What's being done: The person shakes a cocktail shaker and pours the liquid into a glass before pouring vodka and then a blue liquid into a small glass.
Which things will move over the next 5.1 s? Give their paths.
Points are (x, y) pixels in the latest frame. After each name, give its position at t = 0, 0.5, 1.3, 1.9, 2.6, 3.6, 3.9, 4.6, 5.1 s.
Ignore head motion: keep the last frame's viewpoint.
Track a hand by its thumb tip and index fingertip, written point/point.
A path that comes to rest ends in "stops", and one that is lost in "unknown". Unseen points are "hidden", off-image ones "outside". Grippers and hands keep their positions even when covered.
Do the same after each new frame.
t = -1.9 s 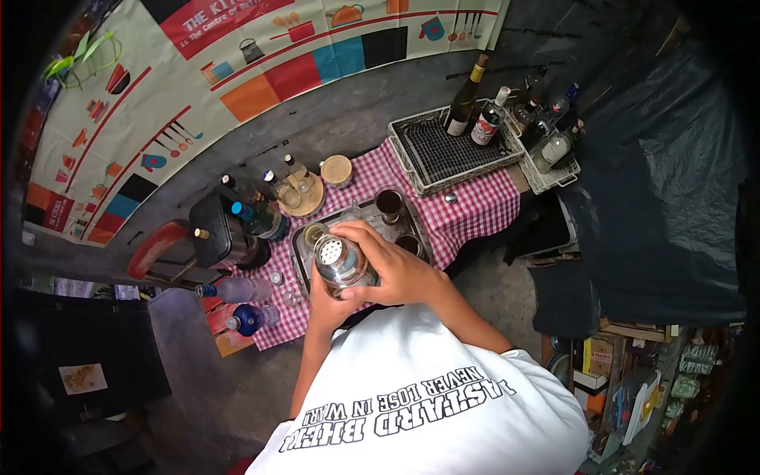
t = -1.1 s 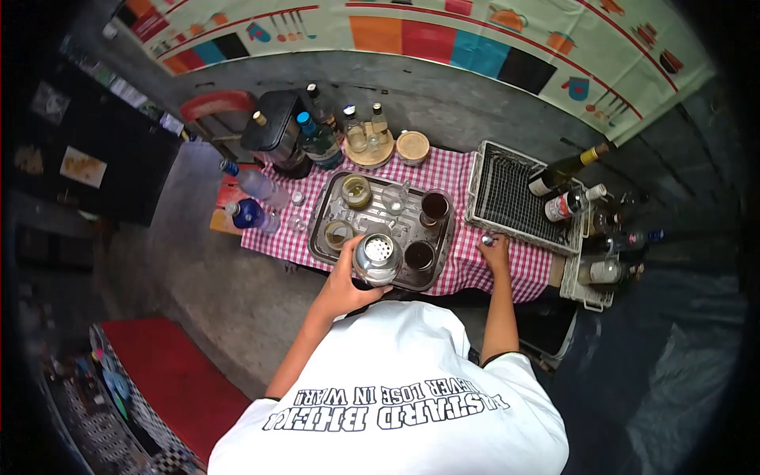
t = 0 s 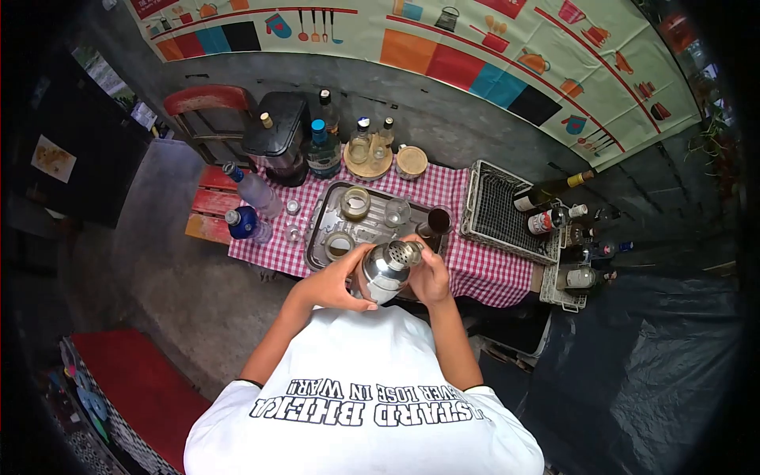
steel cocktail shaker cup: (378, 283) (309, 254) (342, 253) (437, 271) (463, 288) (383, 252) (351, 246) (344, 252) (470, 327)
steel shaker strainer top: (393, 260) (322, 235) (368, 241) (462, 263) (491, 273) (405, 234) (368, 225) (365, 233) (518, 314)
small steel shaker cap: (414, 252) (324, 220) (384, 235) (457, 252) (525, 269) (424, 220) (385, 212) (381, 221) (543, 304)
left hand: (372, 310)/(377, 245) (305, 282)/(324, 224) (338, 282)/(364, 225) (436, 294)/(449, 239) (462, 310)/(478, 261) (396, 282)/(397, 223) (361, 275)/(367, 220) (346, 285)/(367, 232) (455, 334)/(490, 318)
right hand: (428, 246)/(405, 240) (331, 242)/(340, 207) (379, 249)/(392, 223) (483, 243)/(477, 251) (514, 261)/(503, 253) (386, 245)/(403, 212) (350, 236)/(368, 205) (347, 246)/(362, 214) (516, 325)/(513, 292)

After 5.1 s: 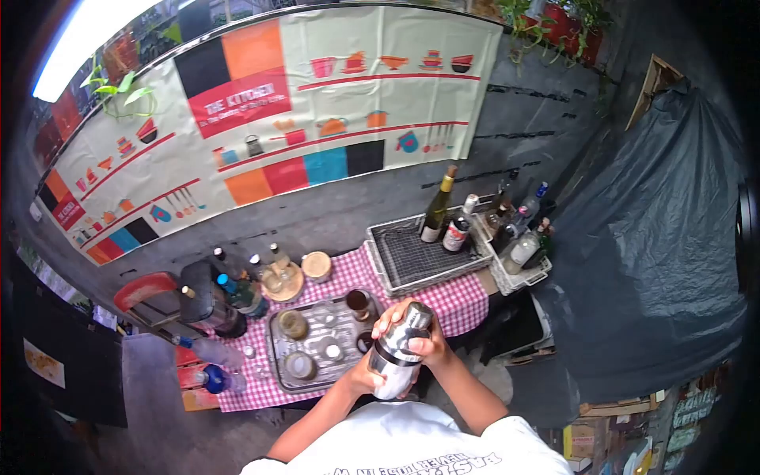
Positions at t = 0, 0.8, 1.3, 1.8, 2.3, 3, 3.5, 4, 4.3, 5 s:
steel cocktail shaker cup: (392, 369) (394, 363) (374, 372) (380, 347) (291, 352) (278, 347) (268, 346) stops
steel shaker strainer top: (405, 337) (436, 304) (428, 300) stops
small steel shaker cap: (418, 316) (443, 292) (430, 296) stops
left hand: (375, 382)/(413, 352) (419, 374)/(409, 350) (400, 380)/(369, 356) (402, 360)/(364, 336) (291, 369)/(265, 342) (230, 372)/(228, 358) (202, 372)/(201, 360) (206, 395)/(187, 374) (212, 397)/(191, 375) (182, 393)/(168, 377)
right hand: (413, 347)/(397, 321) (441, 296)/(436, 292) (427, 306)/(432, 289) (417, 340)/(407, 307) (280, 367)/(266, 332) (277, 359)/(264, 335) (259, 350)/(252, 324) (245, 381)/(240, 358) (207, 361)/(201, 331) (182, 346)/(183, 345)

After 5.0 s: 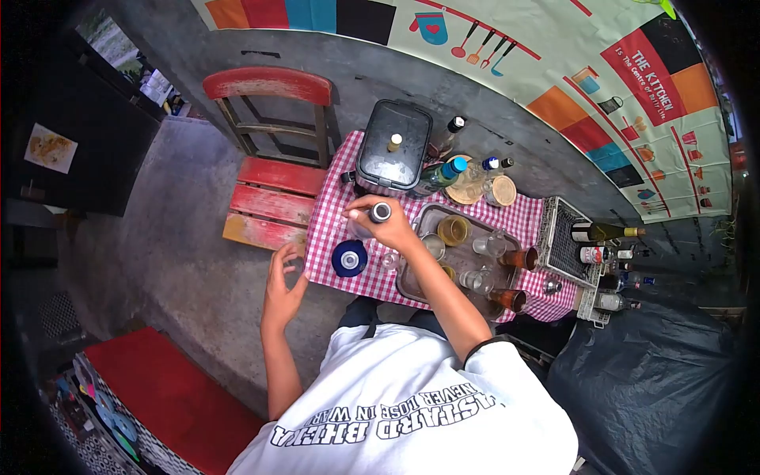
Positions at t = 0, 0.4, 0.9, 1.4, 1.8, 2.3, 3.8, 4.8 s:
frosted vodka bottle with blue neck: (366, 221) (438, 235) (562, 292) (572, 312) (571, 310) (591, 326) (618, 332) (603, 331)
small clear shot glass: (389, 259) (389, 259) (391, 259) (392, 259) (405, 271) (527, 299) (586, 331) (557, 326)
left hand: (307, 274)/(291, 244) (325, 280)/(312, 244) (401, 283)/(399, 252) (392, 265)/(391, 247) (406, 277)/(402, 256) (520, 305)/(530, 270) (575, 340)/(600, 304) (546, 330)/(567, 298)
right hand: (351, 214)/(349, 211) (485, 248)/(478, 233) (625, 341)/(609, 305) (625, 353)/(608, 323) (614, 346)/(602, 320) (641, 352)/(610, 323) (588, 347)/(586, 320) (561, 343)/(569, 316)

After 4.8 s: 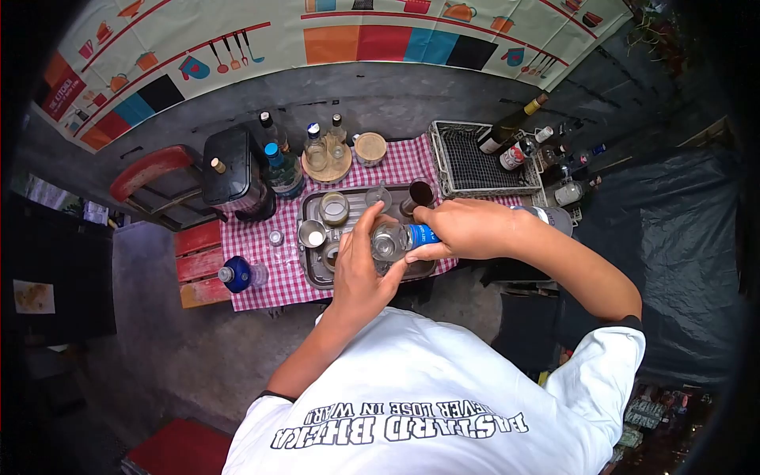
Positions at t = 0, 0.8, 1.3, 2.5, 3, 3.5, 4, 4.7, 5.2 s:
frosted vodka bottle with blue neck: (517, 222) (512, 233) (509, 236) (461, 234) (360, 217) (240, 214) (234, 226) stops
small clear shot glass: (388, 243) (375, 242) (375, 247) (350, 241) (211, 255) (165, 287) (163, 282) (169, 273) (197, 254)
left hand: (399, 256)/(379, 205) (381, 259)/(368, 209) (386, 264)/(368, 215) (370, 256)/(336, 203) (243, 264)/(183, 215) (186, 286)/(145, 265) (182, 281)/(145, 264) (186, 272)/(153, 254) (220, 260)/(181, 225)
right hand: (412, 262)/(432, 226) (393, 264)/(421, 229) (391, 268)/(421, 236) (368, 266)/(401, 227) (240, 227)/(295, 197) (176, 198)/(191, 190) (197, 210)/(206, 208) (206, 233)/(212, 224) (274, 257)/(272, 227)

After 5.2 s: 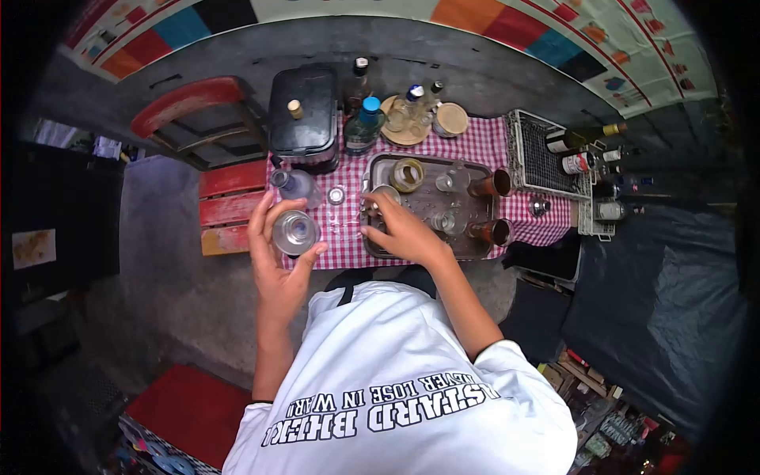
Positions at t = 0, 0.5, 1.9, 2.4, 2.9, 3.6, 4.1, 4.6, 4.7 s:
frosted vodka bottle with blue neck: (298, 188) (298, 188) (298, 188) (298, 188) (298, 188) (298, 188) (303, 188) (339, 174) (366, 172)
small clear shot glass: (294, 233) (384, 217) (381, 201) (388, 199) (374, 227) (290, 217) (246, 201) (256, 196) (267, 195)
left hand: (326, 243)/(270, 191) (401, 231)/(385, 200) (388, 213)/(381, 183) (393, 212)/(385, 188) (393, 244)/(379, 210) (312, 239)/(295, 189) (263, 216)/(245, 177) (276, 214)/(255, 169) (289, 216)/(266, 167)
right hand: (366, 232)/(366, 197) (448, 267)/(451, 250) (444, 251)/(444, 245) (444, 251)/(443, 245) (434, 261)/(437, 255) (322, 207)/(324, 165) (285, 194)/(288, 175) (343, 152)/(349, 138) (389, 159)/(388, 131)

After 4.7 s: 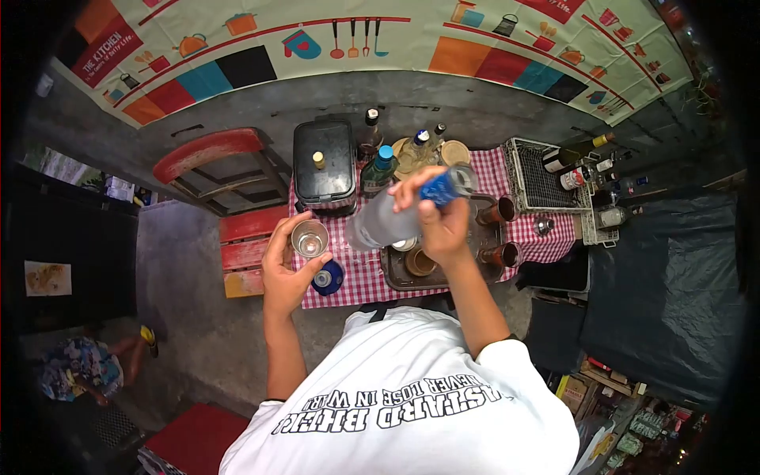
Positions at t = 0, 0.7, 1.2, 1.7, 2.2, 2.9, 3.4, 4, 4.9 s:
frosted vodka bottle with blue neck: (392, 215) (574, 276) (600, 299) (605, 308) (608, 313) (611, 313) (610, 315) (609, 317) (585, 330)
small clear shot glass: (310, 239) (525, 279) (570, 305) (573, 312) (574, 314) (573, 312) (571, 315) (569, 315) (549, 323)
left hand: (330, 256)/(307, 215) (528, 303)/(534, 260) (573, 321)/(576, 290) (576, 327)/(580, 301) (577, 328)/(581, 304) (575, 325)/(578, 301) (574, 327)/(576, 303) (571, 327)/(573, 303) (556, 339)/(553, 309)
right hand: (417, 205)/(412, 182) (595, 297)/(580, 276) (595, 319)/(596, 299) (589, 326)/(592, 308) (589, 327)/(593, 311) (588, 328)/(593, 310) (586, 330)/(592, 312) (586, 330)/(591, 314) (586, 336)/(585, 322)

